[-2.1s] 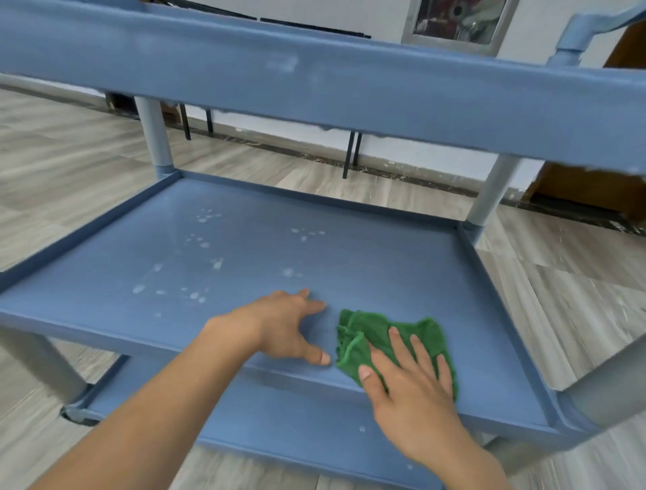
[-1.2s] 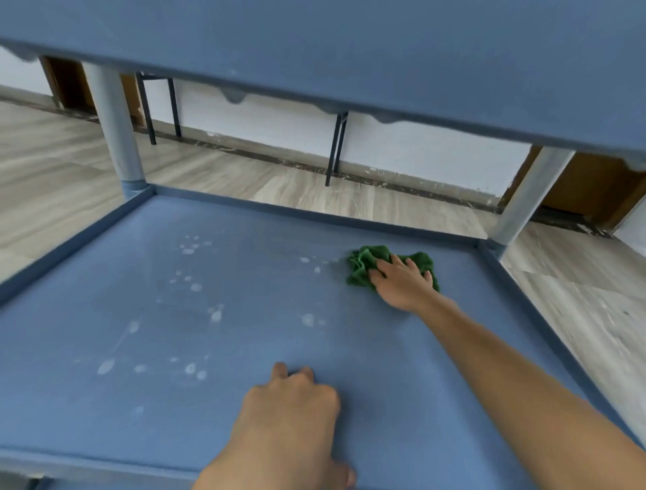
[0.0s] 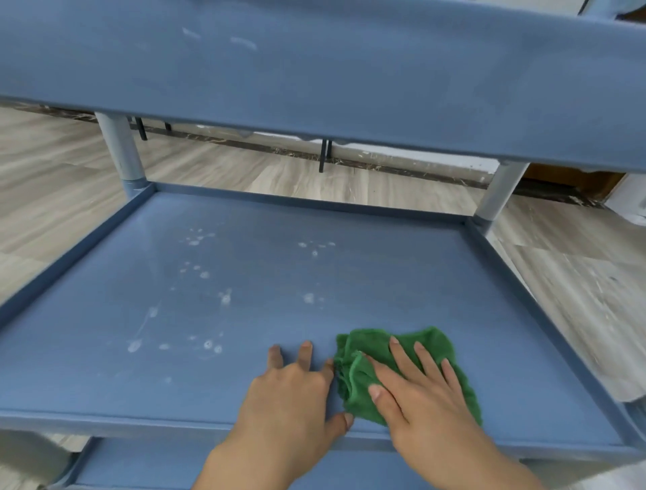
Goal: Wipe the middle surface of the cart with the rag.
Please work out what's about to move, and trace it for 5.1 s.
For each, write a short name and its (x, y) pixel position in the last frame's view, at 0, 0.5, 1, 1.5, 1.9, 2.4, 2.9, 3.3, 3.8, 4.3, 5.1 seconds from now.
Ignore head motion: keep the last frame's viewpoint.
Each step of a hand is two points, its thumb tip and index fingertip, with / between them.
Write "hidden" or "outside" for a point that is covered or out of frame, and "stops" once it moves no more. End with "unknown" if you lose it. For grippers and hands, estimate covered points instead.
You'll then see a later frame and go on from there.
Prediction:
green rag: (404, 369) (353, 226) (351, 227) (372, 361) (358, 339) (325, 220) (326, 238) (340, 359) (351, 384) (340, 381) (297, 232)
left hand: (350, 411)/(332, 350) (341, 401)/(340, 350) (348, 408)/(335, 346) (335, 414)/(291, 339) (334, 417)/(289, 325) (263, 362)/(277, 327) (326, 390)/(282, 319) (329, 408)/(284, 312) (194, 384)/(155, 306) (65, 410)/(49, 307) (115, 360)/(105, 322)
right hand: (375, 383)/(365, 342) (342, 230)/(341, 219) (336, 234)/(334, 227) (348, 388)/(341, 349) (335, 352)/(324, 318) (309, 222)/(313, 213) (310, 244)/(311, 242) (320, 387)/(312, 348) (321, 419)/(310, 385) (306, 408)/(318, 388) (276, 233)/(281, 229)

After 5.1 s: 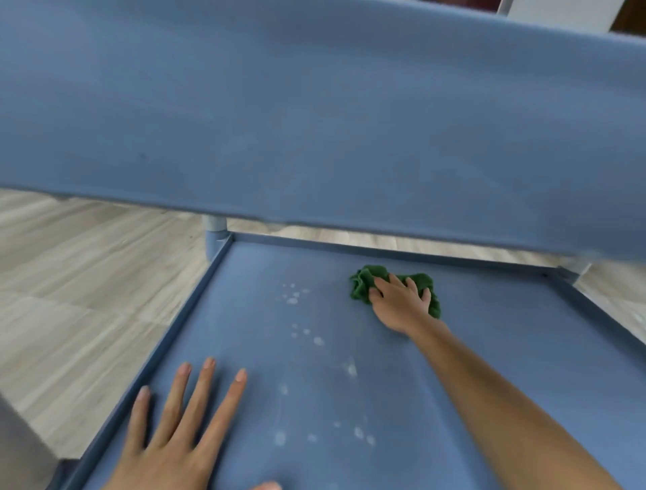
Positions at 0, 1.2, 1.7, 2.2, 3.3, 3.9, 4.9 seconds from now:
green rag: (395, 289) (426, 470) (358, 282) (354, 268) (337, 309) (325, 255) (306, 439)
left hand: (273, 465)/(229, 405) (263, 481)/(219, 370) (274, 457)/(225, 416) (264, 441)/(219, 422) (267, 474)/(236, 380) (268, 458)/(228, 425) (243, 474)/(215, 366)
right hand: (375, 290)/(371, 284) (394, 487)/(370, 433) (337, 279)/(337, 277) (335, 269)/(335, 264) (313, 308)/(312, 306) (307, 253)/(311, 247) (274, 461)/(268, 406)

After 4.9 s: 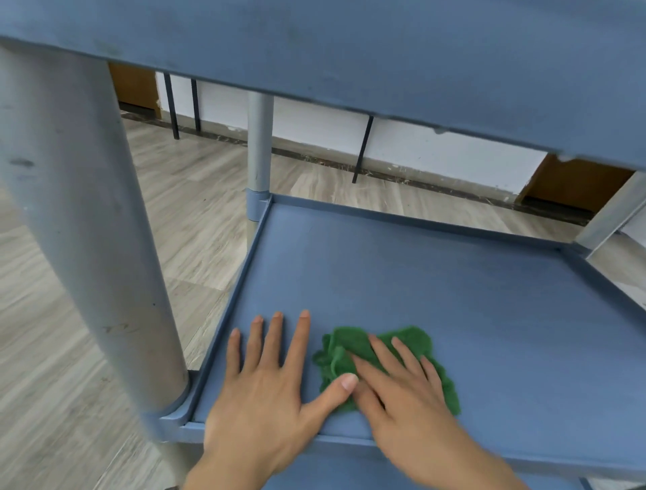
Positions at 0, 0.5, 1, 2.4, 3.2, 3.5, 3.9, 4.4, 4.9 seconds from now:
green rag: (384, 366) (334, 224) (334, 247) (305, 213) (282, 363) (273, 400) (300, 395) (452, 439) outside
left hand: (348, 384)/(306, 304) (345, 369)/(301, 342) (337, 364)/(301, 336) (289, 306)/(260, 331) (282, 427)/(260, 340) (232, 419)/(238, 352) (297, 436)/(279, 366) (334, 481)/(288, 377) outside/(611, 419)
right hand: (357, 381)/(347, 340) (319, 222)/(319, 221) (319, 250)/(318, 249) (287, 210)/(287, 213) (224, 433)/(224, 382) (223, 433)/(252, 444) (251, 449)/(237, 367) (447, 476)/(422, 406) outside/(630, 428)

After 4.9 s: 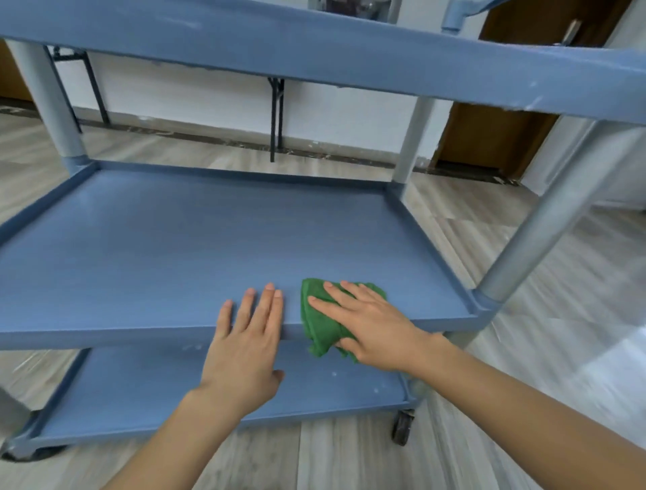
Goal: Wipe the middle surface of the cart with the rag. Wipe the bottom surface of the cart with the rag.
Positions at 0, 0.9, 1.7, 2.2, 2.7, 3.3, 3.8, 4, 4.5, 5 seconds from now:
green rag: (336, 311) (418, 408) (363, 385) (365, 379) (268, 374) (81, 398) (272, 354) (357, 360) (360, 360) (137, 364)
left hand: (289, 360)/(273, 284) (289, 379)/(269, 316) (316, 440)/(304, 404) (299, 433)/(294, 404) (134, 459)/(125, 417) (63, 472)/(51, 439) (162, 460)/(154, 420) (154, 467)/(151, 421) (149, 459)/(143, 413) (167, 442)/(168, 408)
right hand: (337, 341)/(313, 295) (428, 403)/(402, 392) (354, 391)/(357, 362) (357, 389)/(360, 370) (246, 389)/(256, 368) (59, 435)/(55, 406) (283, 375)/(276, 360) (362, 382)/(357, 365) (346, 369)/(356, 369) (132, 394)/(123, 375)

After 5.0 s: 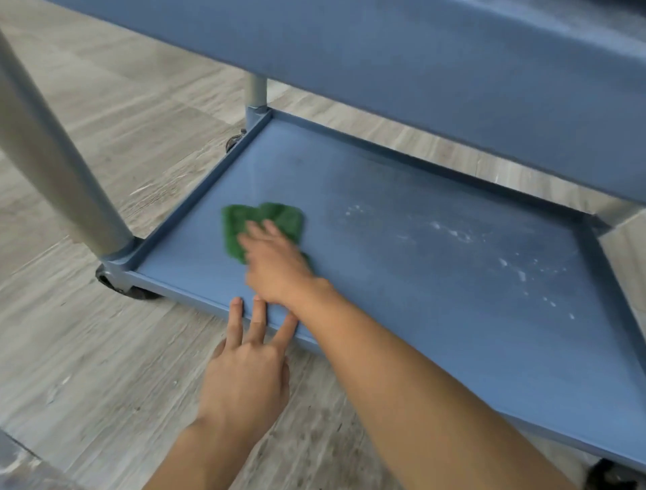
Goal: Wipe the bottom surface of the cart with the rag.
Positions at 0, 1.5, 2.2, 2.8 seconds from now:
green rag: (263, 230) (577, 307) (225, 196) (350, 203)
left hand: (286, 354)/(295, 307) (371, 338)/(358, 287) (268, 313)/(266, 283) (292, 325)/(278, 283)
right hand: (251, 267)/(243, 239) (549, 324)/(548, 308) (197, 223)/(201, 196) (349, 238)/(345, 209)

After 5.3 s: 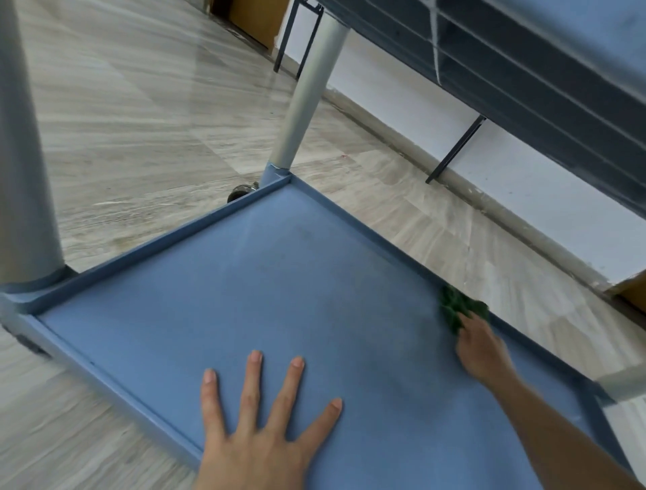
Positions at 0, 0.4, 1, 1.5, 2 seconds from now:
green rag: (462, 308) (492, 330) (540, 367) (300, 214) (343, 226)
left hand: (302, 435)/(321, 415) (307, 417)/(320, 410) (345, 414)/(354, 348) (348, 386)/(352, 353) (345, 421)/(346, 356)

